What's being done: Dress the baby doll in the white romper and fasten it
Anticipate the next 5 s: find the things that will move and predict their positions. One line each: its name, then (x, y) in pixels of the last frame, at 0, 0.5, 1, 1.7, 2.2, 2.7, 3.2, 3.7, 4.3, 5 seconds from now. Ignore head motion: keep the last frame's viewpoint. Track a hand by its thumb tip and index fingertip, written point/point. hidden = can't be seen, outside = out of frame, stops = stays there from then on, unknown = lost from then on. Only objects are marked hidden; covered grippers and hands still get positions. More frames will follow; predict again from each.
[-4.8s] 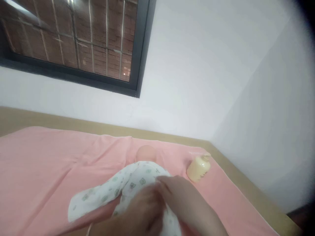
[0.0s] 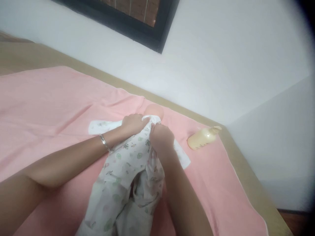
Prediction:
left hand: (150, 118)/(144, 125) (150, 122)/(144, 124) (151, 125)/(145, 124) (149, 122)/(144, 124) (145, 129)/(143, 127) (147, 124)/(143, 129) (149, 120)/(145, 126) (152, 125)/(145, 125) (149, 120)/(145, 123) (147, 119)/(143, 125)

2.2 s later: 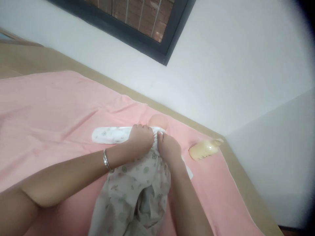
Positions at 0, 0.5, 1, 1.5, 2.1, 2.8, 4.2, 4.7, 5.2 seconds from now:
baby doll in white patterned romper: (142, 168) (141, 167) (141, 166) (144, 166) (143, 163) (141, 161) stops
left hand: (150, 138)/(147, 136) (152, 133)/(147, 137) (155, 129)/(149, 135) (157, 134)/(150, 133) (155, 129)/(149, 132) stops

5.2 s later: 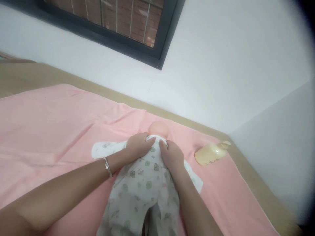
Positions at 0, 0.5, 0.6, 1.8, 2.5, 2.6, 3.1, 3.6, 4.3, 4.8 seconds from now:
left hand: (155, 137)/(149, 143) (155, 138)/(149, 142) (155, 138)/(149, 143) (155, 137)/(149, 143) (154, 137)/(149, 144) (154, 138)/(149, 145) (157, 140)/(150, 144) (154, 142)/(149, 145) (151, 143)/(148, 145) (154, 149)/(152, 144)
right hand: (162, 141)/(164, 147) (162, 141)/(164, 147) (162, 141)/(164, 147) (162, 140)/(164, 146) (163, 144)/(164, 151) (163, 143)/(164, 151) (165, 145)/(164, 151) (165, 146)/(164, 149) (165, 154)/(164, 153) (166, 150)/(164, 150)

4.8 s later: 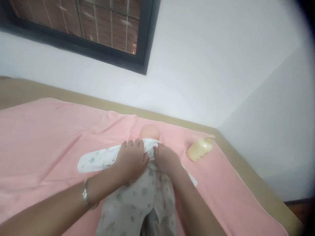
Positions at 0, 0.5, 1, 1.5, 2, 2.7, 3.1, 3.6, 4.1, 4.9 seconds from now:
left hand: (144, 153)/(142, 149) (147, 147)/(141, 150) (147, 145)/(142, 147) (148, 150)/(142, 147) (149, 154)/(142, 151) (146, 144)/(142, 148) stops
right hand: (157, 153)/(156, 153) (156, 157)/(156, 156) (156, 157)/(156, 160) (157, 148)/(157, 152) (157, 149)/(157, 153) (154, 146)/(155, 151) (155, 143)/(156, 148) stops

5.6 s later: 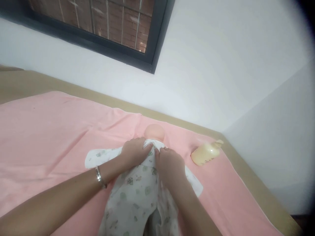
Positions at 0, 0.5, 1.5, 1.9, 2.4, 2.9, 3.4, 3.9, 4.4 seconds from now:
left hand: (151, 143)/(145, 150) (152, 150)/(148, 150) (152, 144)/(146, 148) (149, 153)/(147, 152) (149, 146)/(145, 151) (149, 146)/(145, 150) (151, 150)/(147, 147) (150, 146)/(144, 150) (149, 146)/(143, 150)
right hand: (157, 150)/(160, 159) (160, 144)/(160, 152) (159, 153)/(163, 162) (160, 147)/(163, 154) (157, 150)/(159, 155) (159, 154)/(158, 153) (161, 150)/(160, 155) (160, 144)/(161, 150) (161, 145)/(162, 152)

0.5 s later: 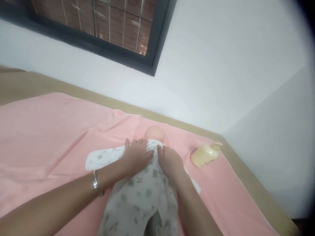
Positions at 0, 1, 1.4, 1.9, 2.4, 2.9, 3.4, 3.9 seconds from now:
left hand: (151, 151)/(148, 151) (151, 145)/(145, 149) (149, 154)/(147, 154) (149, 147)/(145, 152) (149, 147)/(145, 151) (151, 151)/(147, 148) (149, 147)/(144, 152) (149, 147)/(143, 152)
right hand: (160, 145)/(160, 154) (159, 154)/(162, 163) (160, 148)/(162, 156) (157, 151)/(159, 156) (159, 156)/(158, 154) (161, 152)/(160, 157) (159, 145)/(160, 152) (161, 146)/(161, 154)

